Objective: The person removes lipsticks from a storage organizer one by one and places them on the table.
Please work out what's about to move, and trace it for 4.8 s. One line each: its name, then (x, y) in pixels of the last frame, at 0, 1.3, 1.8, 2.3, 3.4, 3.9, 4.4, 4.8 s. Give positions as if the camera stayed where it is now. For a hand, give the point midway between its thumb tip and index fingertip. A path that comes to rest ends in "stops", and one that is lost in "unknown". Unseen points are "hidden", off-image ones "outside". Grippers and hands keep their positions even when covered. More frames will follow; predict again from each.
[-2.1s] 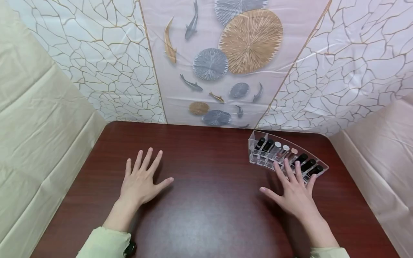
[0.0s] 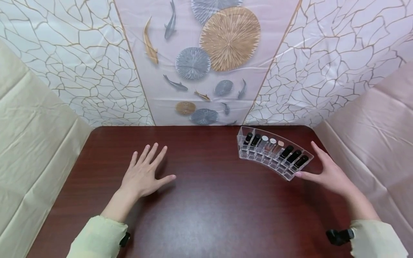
clear acrylic lipstick organizer: (272, 151) (272, 151) (272, 152) (263, 152) (236, 153) (226, 154) (218, 154) (215, 154)
right hand: (307, 156) (306, 164) (303, 164) (293, 161) (266, 158) (257, 158) (250, 158) (249, 158)

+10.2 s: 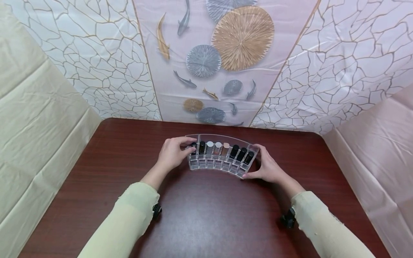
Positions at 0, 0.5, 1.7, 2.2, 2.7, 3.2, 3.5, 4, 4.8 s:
black lipstick with gold band: (194, 148) (192, 148) (182, 147) (177, 162) (177, 175) (180, 186) (178, 190) (172, 193) (169, 193)
left hand: (200, 144) (199, 142) (189, 140) (184, 156) (184, 170) (186, 180) (184, 185) (178, 189) (175, 191)

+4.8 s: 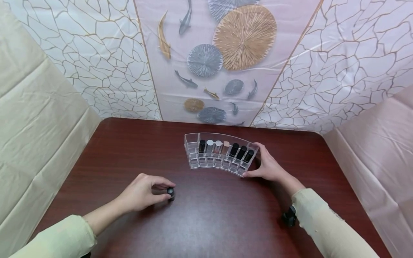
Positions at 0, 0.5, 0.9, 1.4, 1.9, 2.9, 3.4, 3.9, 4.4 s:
left hand: (176, 191) (178, 192) (181, 181) (192, 165) (201, 150) (207, 142) (208, 143) (208, 144) (208, 139)

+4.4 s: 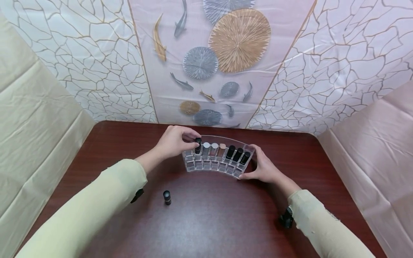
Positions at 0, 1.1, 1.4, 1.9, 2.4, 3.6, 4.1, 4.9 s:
black lipstick: (198, 145) (190, 168) (187, 178) (186, 190) (184, 194) stops
left hand: (204, 141) (195, 164) (193, 175) (191, 186) (189, 191) (189, 193) (194, 175) (201, 149)

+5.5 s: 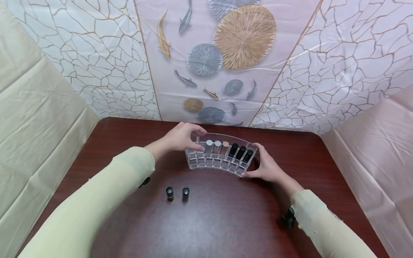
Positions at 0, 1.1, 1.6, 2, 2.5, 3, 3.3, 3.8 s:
silver-capped lipstick: (209, 147) (209, 147) (209, 147) (210, 145) (211, 143) (208, 143) (208, 146) (207, 156)
left hand: (209, 142) (215, 146) (215, 146) (215, 144) (215, 141) (214, 140) (214, 143) (213, 152)

